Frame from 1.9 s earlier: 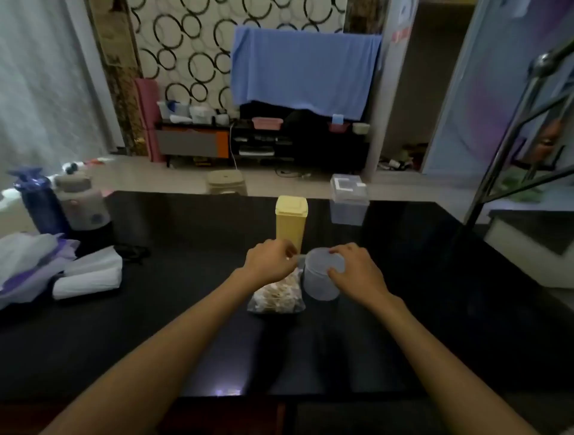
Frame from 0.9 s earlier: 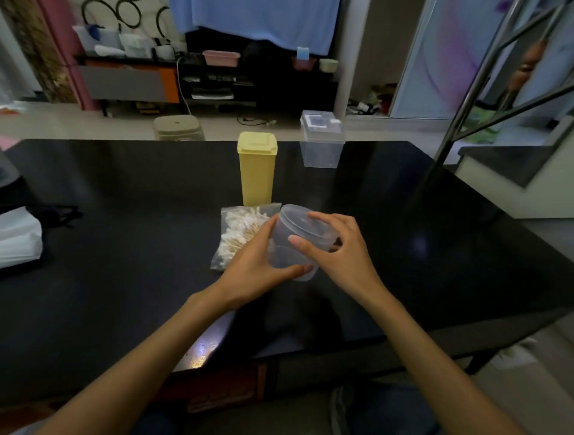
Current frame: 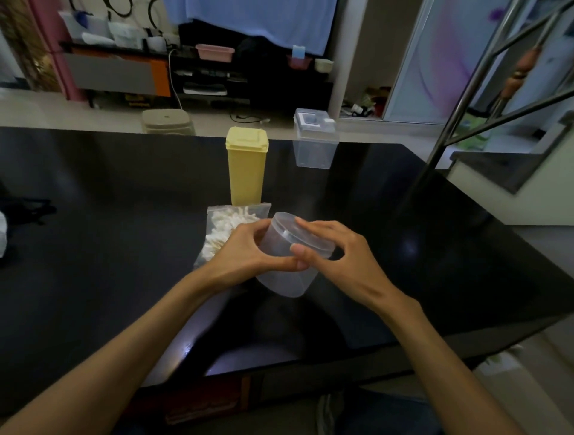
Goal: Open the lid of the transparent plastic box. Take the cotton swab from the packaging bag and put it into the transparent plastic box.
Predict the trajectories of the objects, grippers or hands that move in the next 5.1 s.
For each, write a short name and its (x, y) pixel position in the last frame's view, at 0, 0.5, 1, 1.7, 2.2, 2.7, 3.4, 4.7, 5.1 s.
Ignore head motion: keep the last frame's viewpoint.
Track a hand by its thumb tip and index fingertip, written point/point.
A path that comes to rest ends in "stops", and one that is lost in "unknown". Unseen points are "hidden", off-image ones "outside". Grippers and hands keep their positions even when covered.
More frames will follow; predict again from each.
round transparent plastic box with hinged lid: (294, 256) (297, 248) (299, 257) (294, 255) (315, 271) (302, 226) (324, 226) (324, 220) (324, 220)
clear bag of cotton swabs: (231, 234) (231, 234) (231, 234) (231, 234) (231, 234) (231, 234) (246, 240) (256, 248) (263, 236)
left hand: (304, 264)/(302, 230) (309, 252)/(306, 220) (310, 259)/(304, 233) (302, 257)/(298, 232) (290, 300)/(322, 236) (306, 238)/(298, 191) (257, 252)/(239, 212) (287, 232)/(282, 242) (287, 233)/(276, 233)
right hand: (293, 247)/(293, 215) (303, 226)/(304, 198) (305, 229)/(294, 215) (308, 218)/(289, 213) (362, 198)/(317, 233) (297, 261)/(313, 199) (325, 248)/(348, 209) (287, 248)/(283, 247) (285, 251)/(278, 236)

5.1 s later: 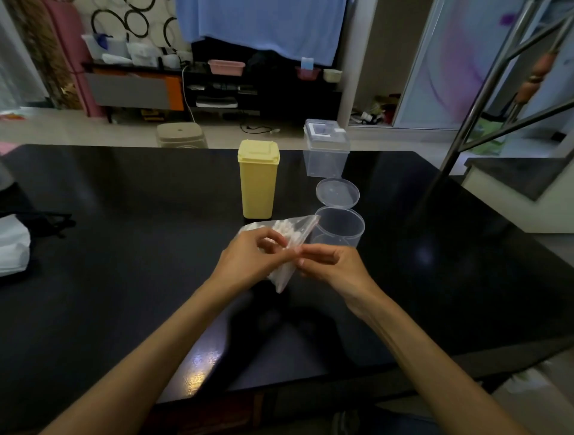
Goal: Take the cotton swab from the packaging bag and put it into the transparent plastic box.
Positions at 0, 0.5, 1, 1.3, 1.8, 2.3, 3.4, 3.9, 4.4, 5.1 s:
clear bag of cotton swabs: (276, 249) (280, 250) (282, 255) (289, 264) (298, 276) (291, 288) (287, 284) (285, 279) (285, 281) (283, 275)
left hand: (301, 246)/(289, 245) (290, 236)/(287, 237) (275, 225)/(274, 231) (297, 236)/(296, 248) (298, 292)/(297, 235) (302, 312)/(296, 256) (316, 320)/(302, 249) (317, 305)/(300, 249) (315, 307)/(300, 249) (312, 302)/(296, 245)
right hand: (298, 264)/(291, 249) (303, 249)/(302, 251) (321, 264)/(324, 264) (328, 261)/(328, 266) (336, 278)/(338, 280) (331, 284)/(327, 287) (313, 290)/(301, 295) (307, 277)/(302, 284) (307, 284)/(297, 284) (307, 278)/(296, 280)

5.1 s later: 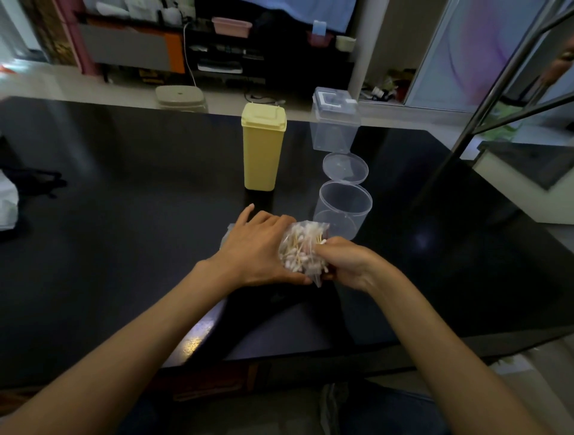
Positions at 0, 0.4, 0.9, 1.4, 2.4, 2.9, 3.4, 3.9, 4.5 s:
clear bag of cotton swabs: (284, 248) (283, 247) (282, 247) (281, 247) (246, 240) stops
bunch of cotton swabs: hidden (315, 245) (329, 252) (332, 255) (354, 239) (341, 252) (329, 258) (318, 225) (321, 224)
left hand: (313, 278)/(299, 219) (311, 281)/(297, 216) (313, 279)/(296, 222) (310, 272)/(294, 220) (332, 231)/(327, 254) (320, 216)/(317, 251) (329, 234)/(319, 252) (309, 198)/(307, 212) (303, 210)/(312, 233)
right hand: (308, 254)/(297, 255) (311, 249)/(302, 250) (307, 247)/(304, 261) (311, 251)/(310, 264) (337, 237)/(341, 250) (327, 261)/(329, 270) (314, 270)/(322, 280) (336, 202)/(310, 221) (324, 197)/(324, 215)

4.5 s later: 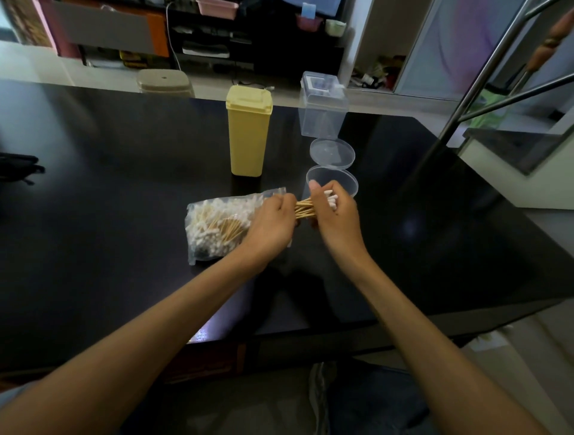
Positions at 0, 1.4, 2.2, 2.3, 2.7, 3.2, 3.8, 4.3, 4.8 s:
round transparent plastic box with hinged lid: (330, 188) (351, 200) (352, 210) (353, 209) (352, 207) (347, 207) (348, 215) (351, 219) (356, 214)
clear bag of cotton swabs: (232, 226) (232, 226) (232, 226) (232, 226) (232, 226) (232, 226) (232, 226) (232, 226) (248, 222)
bunch of cotton swabs: (307, 207) (403, 192) (349, 219) (349, 219) (348, 220) (344, 223) (366, 223) stops
left hand: (289, 193)/(297, 216) (354, 230)/(343, 172) (359, 236)/(359, 175) (361, 234)/(360, 174) (361, 233)/(358, 171) (357, 233)/(352, 172) (356, 238)/(345, 182) (355, 240)/(332, 181) (249, 206)/(239, 175)
right hand: (310, 180)/(310, 198) (410, 175)/(409, 187) (338, 214)/(350, 213) (339, 218)/(350, 213) (342, 220)/(347, 200) (343, 224)/(347, 211) (379, 201)/(377, 187) (389, 199)/(380, 194) (314, 209)/(301, 204)

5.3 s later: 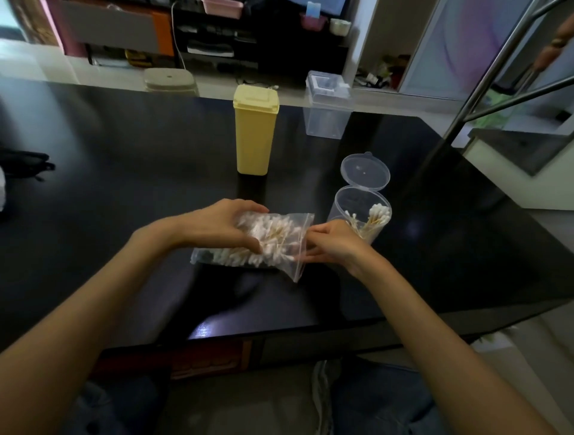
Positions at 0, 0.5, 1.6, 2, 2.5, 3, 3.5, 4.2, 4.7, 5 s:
clear bag of cotton swabs: (260, 241) (266, 237) (266, 242) (266, 240) (264, 238) (263, 240) (262, 237) (261, 239) (266, 235) (265, 229)
loose bunch of cotton swabs: hidden hidden hidden hidden hidden (296, 237) (296, 236) (295, 231) (292, 234) (290, 226)
left hand: (264, 252)/(271, 210) (266, 244)/(275, 195) (275, 260)/(272, 210) (268, 251)/(268, 204) (282, 251)/(271, 198) (275, 243)/(271, 199) (269, 240)/(268, 196) (285, 240)/(270, 196) (276, 229)/(277, 198) (279, 220)/(276, 195)
right hand: (305, 238)/(294, 244) (292, 231)/(291, 246) (284, 250)/(283, 252) (284, 253)/(278, 248) (279, 242)/(277, 247) (272, 245)/(270, 246) (274, 240)/(271, 241) (277, 240)/(279, 247) (286, 241)/(282, 242) (283, 229)/(275, 235)

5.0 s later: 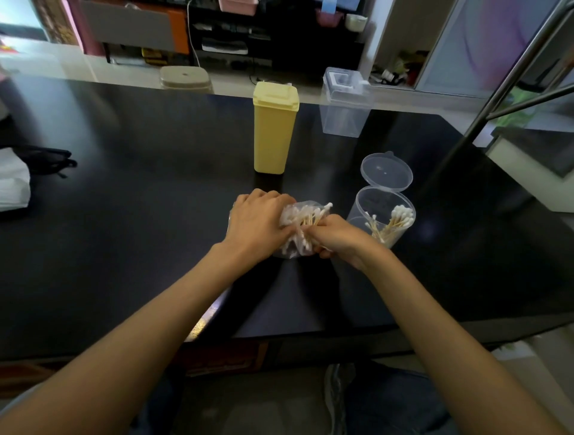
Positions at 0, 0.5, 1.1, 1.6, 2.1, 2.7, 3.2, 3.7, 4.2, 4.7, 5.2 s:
clear bag of cotton swabs: (285, 230) (284, 231) (288, 212) (277, 209) (275, 208) (263, 212) stops
loose bunch of cotton swabs: (310, 227) (305, 231) (324, 207) (329, 209) (358, 189) (406, 179) (437, 186) (440, 171) (434, 178) (434, 171) (425, 169)
left hand: (300, 221)/(296, 195) (302, 241)/(298, 200) (300, 237)/(294, 199) (289, 213)/(282, 184) (286, 209)/(290, 181) (381, 167)/(386, 183) (381, 165)/(392, 172) (427, 177)/(418, 195) (429, 202)/(418, 214) (413, 169)/(404, 179) (425, 164)/(414, 177)
right hand: (303, 230)/(295, 236) (293, 245)/(285, 235) (315, 212)/(306, 218) (319, 212)/(312, 219) (349, 188)/(339, 196) (392, 177)/(378, 178) (427, 180)/(423, 180) (431, 162)/(420, 162) (426, 167)/(417, 166) (422, 175)/(402, 184) (418, 170)/(401, 173)

